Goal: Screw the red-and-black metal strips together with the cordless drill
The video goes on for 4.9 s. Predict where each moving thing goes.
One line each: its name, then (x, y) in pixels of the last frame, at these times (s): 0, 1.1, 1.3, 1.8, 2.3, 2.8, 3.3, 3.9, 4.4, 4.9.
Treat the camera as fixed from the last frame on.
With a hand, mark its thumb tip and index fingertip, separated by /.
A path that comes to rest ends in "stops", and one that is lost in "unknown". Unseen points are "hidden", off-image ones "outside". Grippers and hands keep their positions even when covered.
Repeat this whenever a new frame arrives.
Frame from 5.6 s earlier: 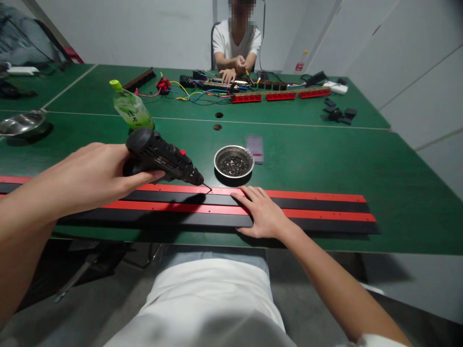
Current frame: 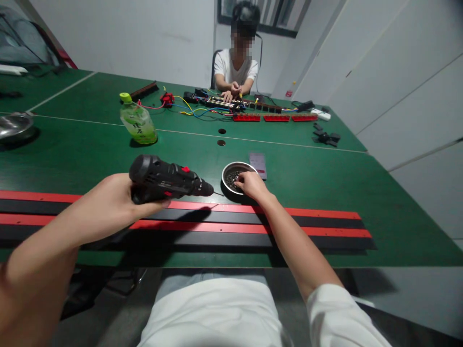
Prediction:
black cordless drill: (163, 180) (194, 172) stops
left hand: (173, 203)/(163, 195) (197, 176)/(201, 183) stops
right hand: (236, 183)/(237, 183) (247, 167)/(250, 171) (251, 164)/(251, 169) (259, 160)/(253, 173) (257, 161)/(253, 175) (255, 162)/(255, 177) (255, 165)/(260, 180) (256, 165)/(259, 180) (256, 166)/(257, 179) (256, 166)/(256, 177)

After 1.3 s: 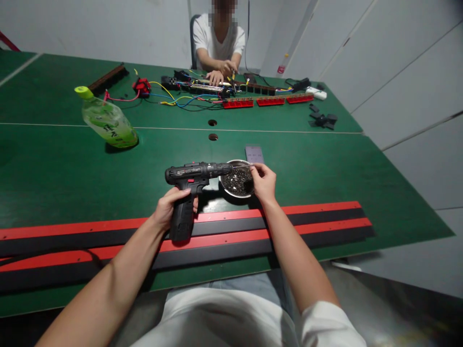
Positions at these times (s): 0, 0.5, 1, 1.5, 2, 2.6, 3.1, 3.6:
right hand: (250, 164)/(249, 168) (258, 160)/(252, 172) (257, 161)/(253, 175) (255, 163)/(255, 177) (255, 167)/(261, 180) (256, 166)/(260, 181) (256, 167)/(258, 180) (256, 166)/(257, 177)

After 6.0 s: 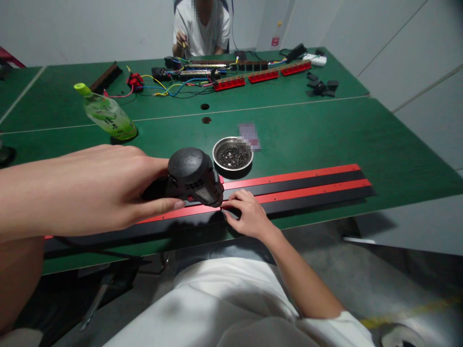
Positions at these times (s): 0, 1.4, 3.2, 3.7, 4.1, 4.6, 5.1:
black cordless drill: (193, 177) (205, 179) (198, 167) (205, 156) (203, 164) (168, 193) (159, 169)
left hand: (178, 204)/(154, 190) (190, 184)/(176, 178) (172, 160)/(192, 161) (180, 147)/(193, 154) (180, 160)/(188, 165) (149, 218)/(158, 202) (151, 187)/(151, 175)
right hand: (227, 212)/(221, 209) (243, 205)/(237, 209) unknown

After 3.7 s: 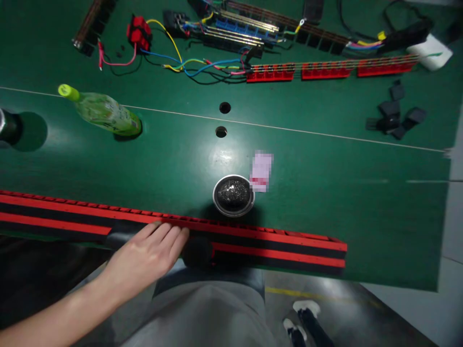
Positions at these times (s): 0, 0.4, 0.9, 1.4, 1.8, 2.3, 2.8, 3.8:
black cordless drill: (192, 249) (189, 253) (157, 264) (153, 238) (162, 238) (155, 256) (159, 252) (165, 259)
left hand: (171, 238)/(184, 234) (169, 252)/(177, 250) (140, 293)/(150, 264) (144, 262)/(146, 237) (160, 261)/(157, 233) (150, 281)/(149, 257) (152, 276)/(152, 254) (153, 282)/(155, 262)

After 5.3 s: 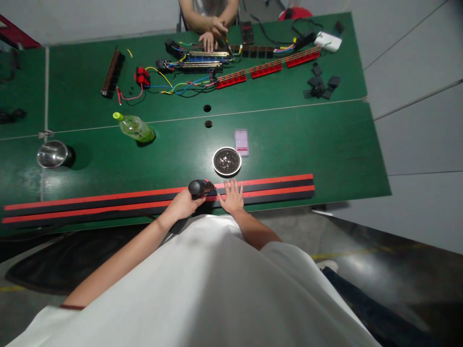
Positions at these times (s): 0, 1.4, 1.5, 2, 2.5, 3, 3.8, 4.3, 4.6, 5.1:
black cordless drill: (200, 190) (201, 194) (201, 194) (202, 195) (201, 196) (199, 194) (206, 199) (201, 196) (202, 196) (194, 193)
right hand: (219, 194)/(225, 181) (219, 194)/(225, 182) (220, 194)/(225, 182) (221, 194)/(224, 183) (220, 193)/(224, 183) (221, 193)/(224, 183) (220, 193)/(224, 183) (223, 192)/(224, 182) (221, 192)/(220, 185) (216, 190)/(215, 187)

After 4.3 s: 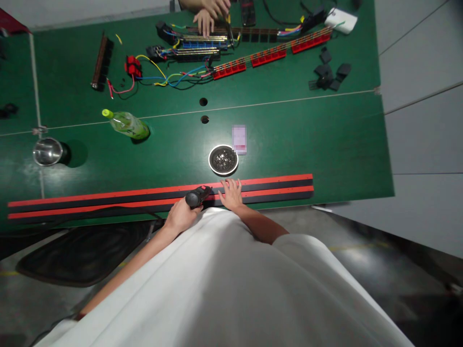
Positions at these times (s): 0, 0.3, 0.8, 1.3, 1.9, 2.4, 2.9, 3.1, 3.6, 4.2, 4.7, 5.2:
black cordless drill: (196, 198) (196, 197) (189, 195) (189, 194) (194, 194) (197, 197) (200, 198) (199, 198) (198, 197) (199, 196) (192, 195) (144, 206)
left hand: (202, 207)/(200, 201) (201, 207)/(199, 200) (196, 204)/(194, 197) (195, 203)/(195, 199) (199, 203)/(199, 196) (200, 202)/(194, 194) (198, 206)/(199, 191) (199, 206)/(199, 192) (199, 205)/(197, 195) (201, 204)/(197, 188) (197, 202)/(197, 193) (154, 209)/(157, 214)
right hand: (219, 192)/(221, 181) (217, 192)/(217, 185) (213, 189)/(212, 186) (213, 188)/(212, 188) (213, 192)/(213, 184) (213, 193)/(213, 183) (212, 193)/(213, 183) (212, 193)/(213, 183) (212, 193)/(213, 183) (212, 194)/(212, 183) (212, 196)/(215, 182) (220, 163)/(221, 160)

